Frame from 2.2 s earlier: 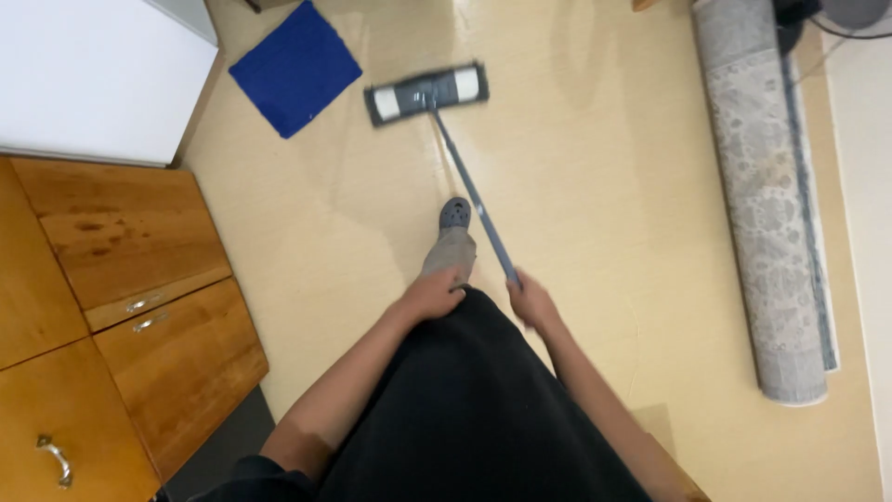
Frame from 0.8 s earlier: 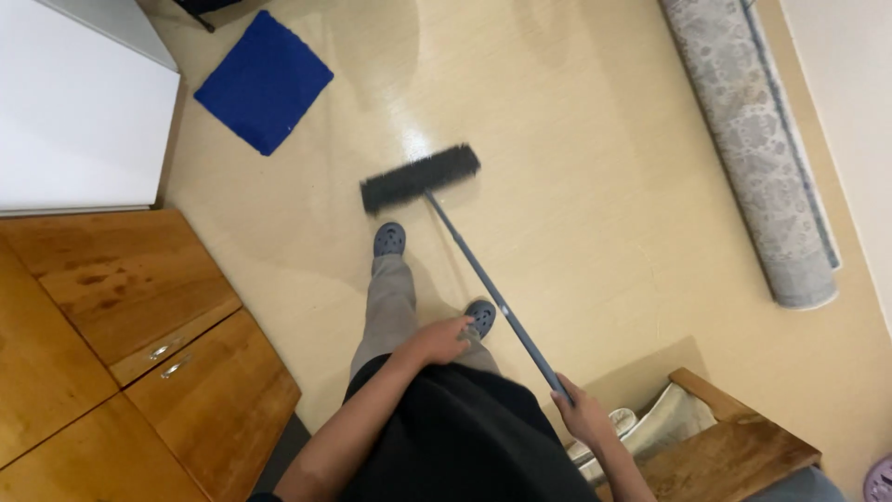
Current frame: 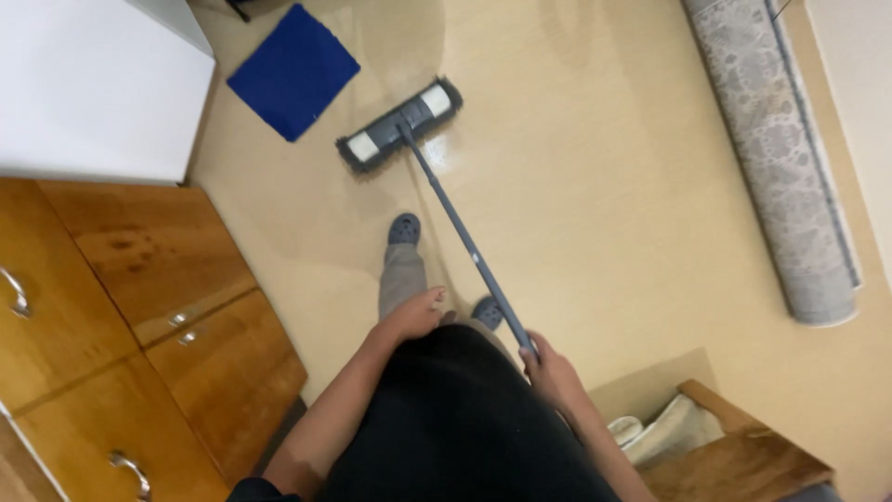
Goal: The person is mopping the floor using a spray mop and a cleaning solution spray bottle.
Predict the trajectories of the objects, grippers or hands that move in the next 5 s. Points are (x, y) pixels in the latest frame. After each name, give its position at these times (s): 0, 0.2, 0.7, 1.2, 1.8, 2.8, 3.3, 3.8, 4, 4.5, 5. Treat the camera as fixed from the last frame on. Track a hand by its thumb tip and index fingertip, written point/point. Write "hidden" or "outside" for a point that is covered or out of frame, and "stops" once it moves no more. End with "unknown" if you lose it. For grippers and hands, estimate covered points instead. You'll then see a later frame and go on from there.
gray flat mop: (401, 127) (431, 183) (388, 70) (507, 168) (615, 100) outside outside outside outside outside outside
left hand: (438, 310)/(442, 287) (464, 335)/(468, 309) (395, 335)/(395, 307) (474, 336)/(479, 314) (535, 296)/(543, 273) (643, 56)/(626, 23) outside outside outside (596, 63)/(593, 52) (624, 161)/(622, 156)
right hand: (522, 347)/(526, 330) (540, 383)/(545, 365) (442, 246)/(455, 234) (592, 381)/(597, 379) (597, 262)/(597, 274) (613, 49)/(611, 67) outside outside outside outside outside

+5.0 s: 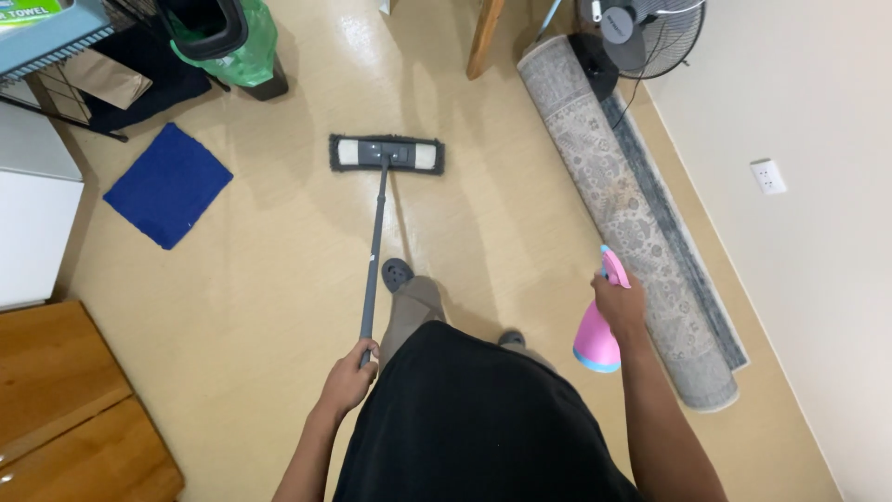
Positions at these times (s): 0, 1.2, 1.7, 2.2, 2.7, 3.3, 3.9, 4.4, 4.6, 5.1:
gray flat mop: (386, 155) (420, 292) (422, 296) (454, 272) (483, 251) (474, 181) (441, 102) (408, 108) (407, 99) (436, 151)
pink spray bottle: (601, 323) (640, 485) outside (685, 465) (695, 391) (645, 309) outside outside outside hidden
left hand: (371, 365)/(374, 356) (409, 498)/(413, 474) (408, 454)/(409, 428) (470, 410)/(440, 374) (452, 401)/(432, 357) (469, 319)/(446, 277) (512, 244)/(491, 220) (517, 250)/(497, 229) (512, 228)/(480, 214) (558, 260)/(515, 224)
right hand: (596, 274)/(602, 272) (625, 426)/(626, 419) (627, 444)/(631, 434) (674, 416)/(674, 404) (685, 345)/(686, 341) (629, 261)/(629, 256) outside outside outside (513, 222)/(511, 244)

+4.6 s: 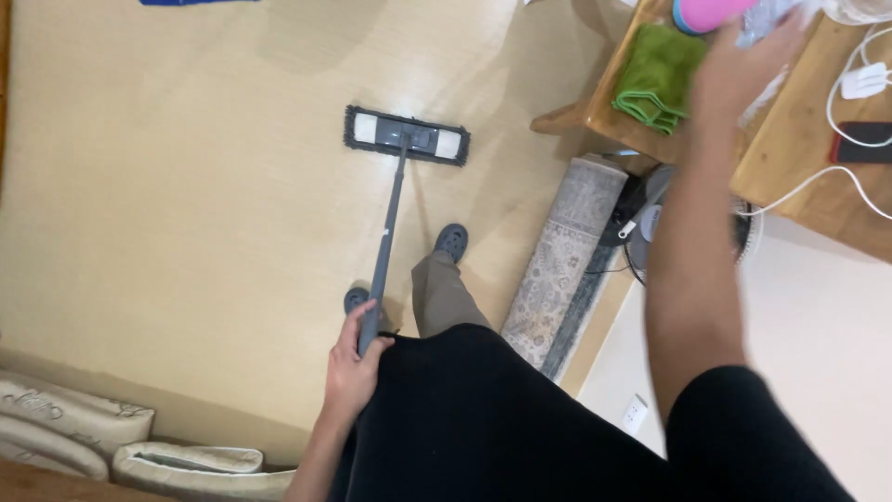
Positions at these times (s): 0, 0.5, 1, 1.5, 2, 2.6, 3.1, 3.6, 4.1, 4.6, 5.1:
gray flat mop: (406, 135) (398, 203) (460, 280) (473, 334) (594, 227) (540, 304) (573, 267) (491, 318) (487, 251) (421, 276) (481, 104)
left hand: (385, 342)/(375, 302) (411, 388)/(405, 328) outside/(429, 463) (387, 483)/(414, 453) (448, 485)/(465, 450) (486, 494)/(506, 456) (431, 468)/(442, 432) (414, 485)/(423, 448) (348, 478)/(353, 443) (324, 412)/(327, 379) (335, 337)/(329, 303)
right hand: (726, 29)/(783, 8) (425, 308)/(410, 321) (455, 422)/(442, 426) outside/(470, 499) (545, 383)/(550, 368) (509, 501)/(526, 472) (528, 377)/(540, 359) outside/(494, 490) (485, 380)/(498, 357) (440, 440)/(453, 411) (500, 175)/(503, 158)

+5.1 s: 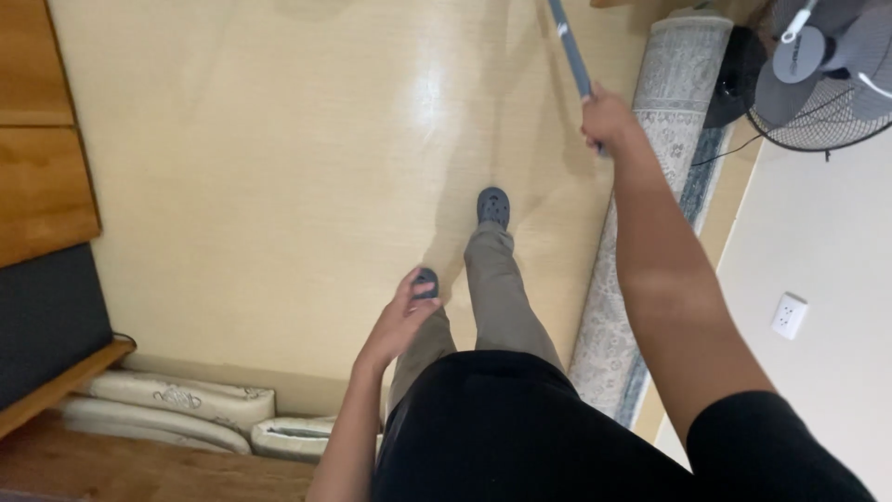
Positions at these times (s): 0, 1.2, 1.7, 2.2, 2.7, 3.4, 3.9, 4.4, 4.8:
gray flat mop: (560, 20) (483, 247) (521, 342) (602, 359) (666, 255) (604, 330) (660, 275) (595, 380) (575, 426)
left hand: (436, 302)/(418, 269) (394, 481)/(381, 438) outside/(485, 480) outside/(556, 492) outside/(511, 459) outside/(518, 471) outside/(497, 463) outside outside
right hand: (589, 99)/(588, 82) (512, 423)/(524, 397) outside/(582, 490) outside (628, 396)/(624, 381) outside (638, 419)/(630, 401) outside outside

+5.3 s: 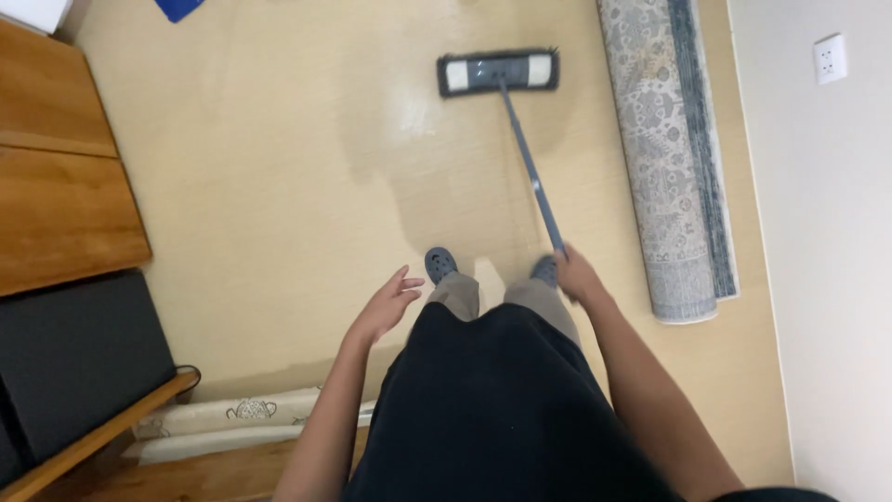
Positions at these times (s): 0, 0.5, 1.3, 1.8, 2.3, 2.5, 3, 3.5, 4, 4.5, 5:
gray flat mop: (498, 72) (435, 84) outside outside outside outside outside outside outside outside outside
left hand: (419, 289)/(407, 263) (368, 250)/(366, 228) (329, 147)/(333, 130) (214, 64)/(227, 57) (182, 90)/(202, 76) (186, 117)/(203, 100) (153, 138)/(171, 118) (52, 82)/(71, 81) (64, 72)/(88, 63) (176, 155)/(208, 118) outside
right hand: (560, 253)/(562, 244) (519, 272)/(526, 266) (455, 176)/(467, 174) outside (315, 40)/(337, 44) (320, 156)/(344, 152) (286, 217)/(312, 211) outside (221, 26)/(249, 29) (198, 142)/(217, 139) (219, 39)/(247, 56)

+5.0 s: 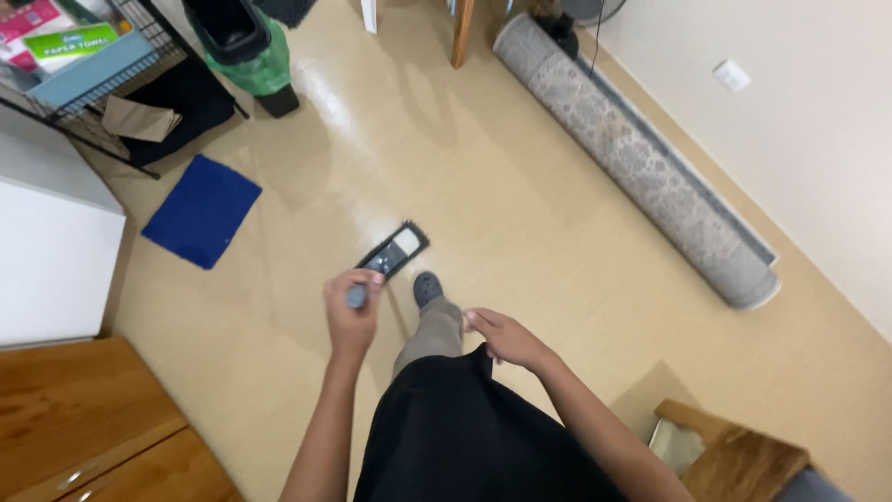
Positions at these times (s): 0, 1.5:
gray flat mop: (385, 259) outside
left hand: (377, 277)/(368, 280) outside
right hand: (472, 314)/(468, 311) outside

